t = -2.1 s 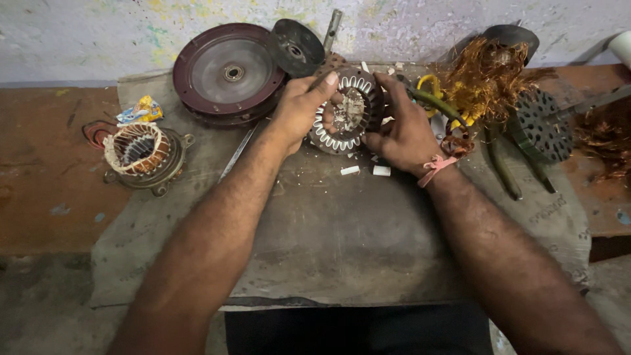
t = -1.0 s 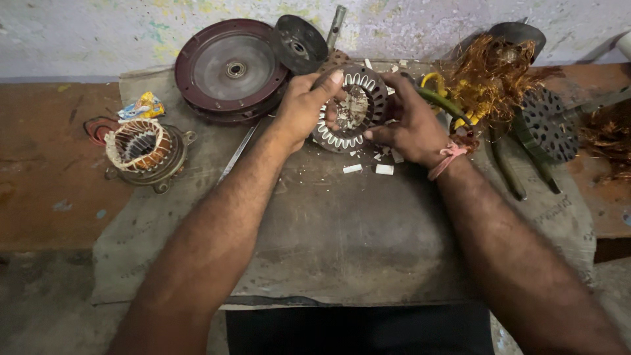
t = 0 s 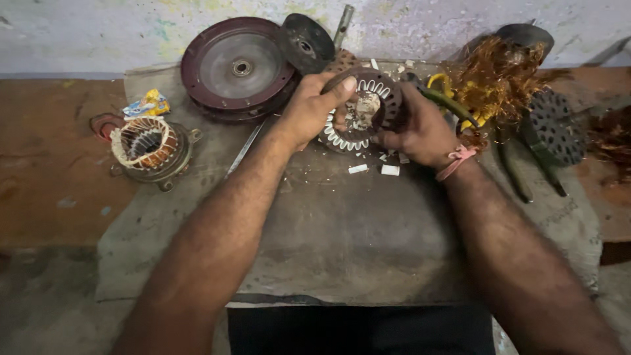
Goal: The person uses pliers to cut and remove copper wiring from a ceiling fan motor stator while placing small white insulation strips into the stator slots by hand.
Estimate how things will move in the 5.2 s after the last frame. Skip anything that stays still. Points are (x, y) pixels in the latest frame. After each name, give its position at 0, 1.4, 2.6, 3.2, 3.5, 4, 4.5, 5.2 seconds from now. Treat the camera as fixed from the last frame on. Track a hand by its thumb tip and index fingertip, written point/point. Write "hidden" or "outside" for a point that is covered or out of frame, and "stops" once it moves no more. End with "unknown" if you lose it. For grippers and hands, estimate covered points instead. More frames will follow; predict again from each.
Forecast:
left hand: (353, 81)/(358, 94) (350, 78)/(355, 85) (349, 131)/(361, 125) (359, 131)/(365, 124) (353, 135)/(364, 126) (342, 104)/(342, 98) (338, 76)/(360, 89) (350, 78)/(352, 87)
right hand: (377, 140)/(379, 89) (376, 136)/(392, 81) (399, 123)/(398, 94) (393, 121)/(397, 94) (395, 119)/(400, 88) (393, 119)/(407, 79) (380, 109)/(403, 83) (377, 138)/(390, 73)

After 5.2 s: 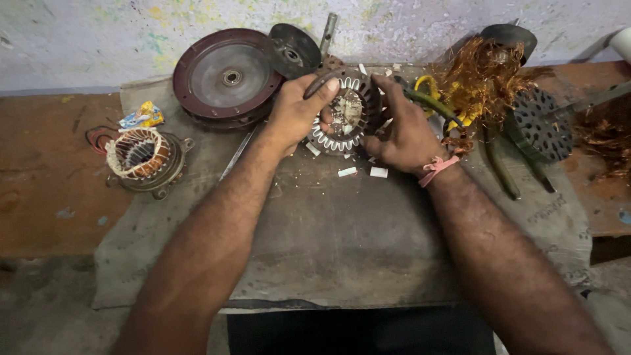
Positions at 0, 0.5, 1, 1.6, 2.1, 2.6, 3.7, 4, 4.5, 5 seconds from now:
left hand: (337, 83)/(340, 91) (340, 84)/(341, 92) (346, 90)/(346, 84) (346, 94)/(347, 83) (348, 97)/(347, 94) (344, 98)/(345, 89) (349, 99)/(346, 90) (351, 103)/(348, 94) (351, 113)/(358, 116) (343, 134)/(354, 128)
right hand: (366, 140)/(376, 76) (369, 138)/(380, 78) (365, 136)/(383, 83) (361, 141)/(376, 85) (360, 147)/(374, 101) (369, 143)/(379, 91) (368, 139)/(382, 95) (366, 139)/(383, 89) (385, 126)/(385, 96) (379, 128)/(379, 100)

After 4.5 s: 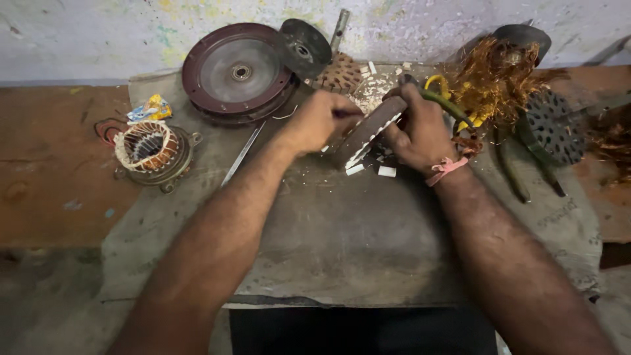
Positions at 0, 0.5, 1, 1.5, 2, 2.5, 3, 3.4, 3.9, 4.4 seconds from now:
left hand: (358, 112)/(365, 116) (349, 133)/(360, 127) (351, 125)/(351, 119) (331, 90)/(339, 87) (331, 70)/(329, 104) (348, 87)/(345, 96) (350, 86)/(342, 97) (352, 88)/(346, 93) (356, 97)/(353, 96) (355, 100)/(349, 101)
right hand: (392, 125)/(393, 95) (387, 127)/(387, 99) (386, 127)/(388, 103) (375, 115)/(395, 87) (365, 111)/(393, 84) (372, 142)/(385, 81) (371, 141)/(383, 83) (367, 142)/(383, 87) (367, 146)/(370, 104) (368, 145)/(382, 100)

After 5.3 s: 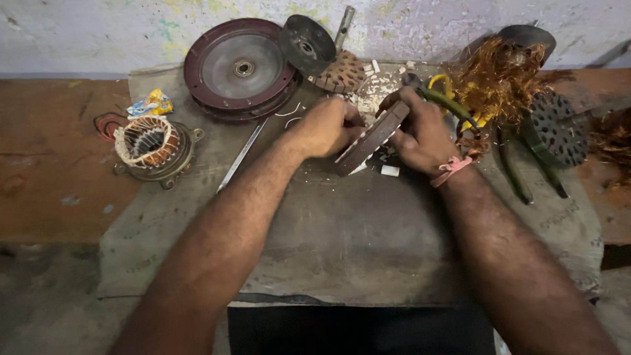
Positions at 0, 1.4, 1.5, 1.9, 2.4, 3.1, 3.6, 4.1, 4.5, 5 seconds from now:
left hand: (360, 134)/(360, 126) (346, 81)/(343, 96) (343, 77)/(340, 93) (342, 78)/(339, 93) (345, 79)/(341, 92) (348, 84)/(345, 95) (351, 87)/(348, 96) (355, 89)/(352, 95) (353, 86)/(351, 94) (354, 86)/(352, 90)
right hand: (394, 128)/(394, 96) (371, 118)/(398, 85) (371, 136)/(392, 80) (376, 139)/(388, 83) (383, 136)/(392, 85) (376, 139)/(377, 113) (378, 141)/(381, 116) (373, 148)/(378, 109) (375, 148)/(382, 103) (381, 140)/(389, 109)

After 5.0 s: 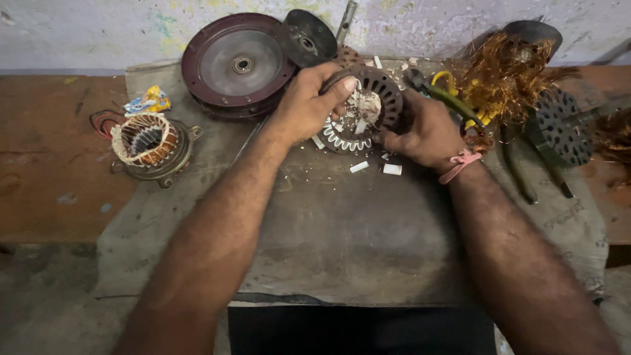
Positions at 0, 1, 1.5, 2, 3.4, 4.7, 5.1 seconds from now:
left hand: (356, 82)/(354, 86) (352, 81)/(350, 84) (355, 81)/(353, 86) (352, 97)/(354, 109) (353, 123)/(350, 114) (351, 82)/(351, 81) (355, 84)/(351, 81)
right hand: (383, 137)/(391, 105) (382, 141)/(394, 91) (384, 140)/(395, 106) (380, 133)/(392, 97) (399, 127)/(392, 101) (384, 136)/(393, 86) (384, 132)/(394, 85)

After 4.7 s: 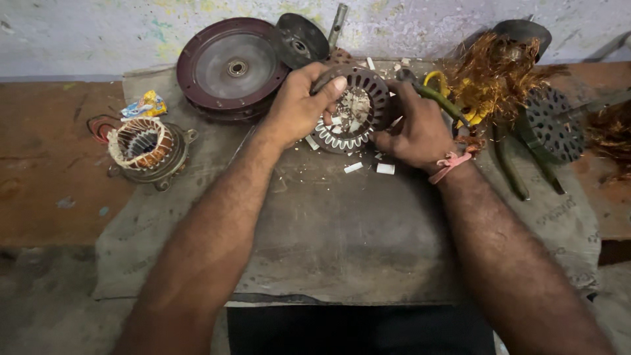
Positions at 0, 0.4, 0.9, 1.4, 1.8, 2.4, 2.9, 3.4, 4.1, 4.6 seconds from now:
left hand: (343, 82)/(344, 82) (347, 85)/(344, 82) (347, 85)/(343, 79) (351, 86)/(347, 78) (354, 90)/(352, 75) (353, 92)/(349, 76) (337, 90)/(356, 100) (359, 125)/(360, 118) (360, 129)/(357, 123) (347, 103)/(337, 101)
right hand: (378, 135)/(385, 86) (377, 132)/(387, 85) (375, 131)/(386, 91) (374, 135)/(377, 98) (370, 139)/(374, 101) (376, 136)/(386, 101) (380, 122)/(391, 100) (387, 122)/(391, 94) (390, 120)/(384, 100) (392, 126)/(391, 97)

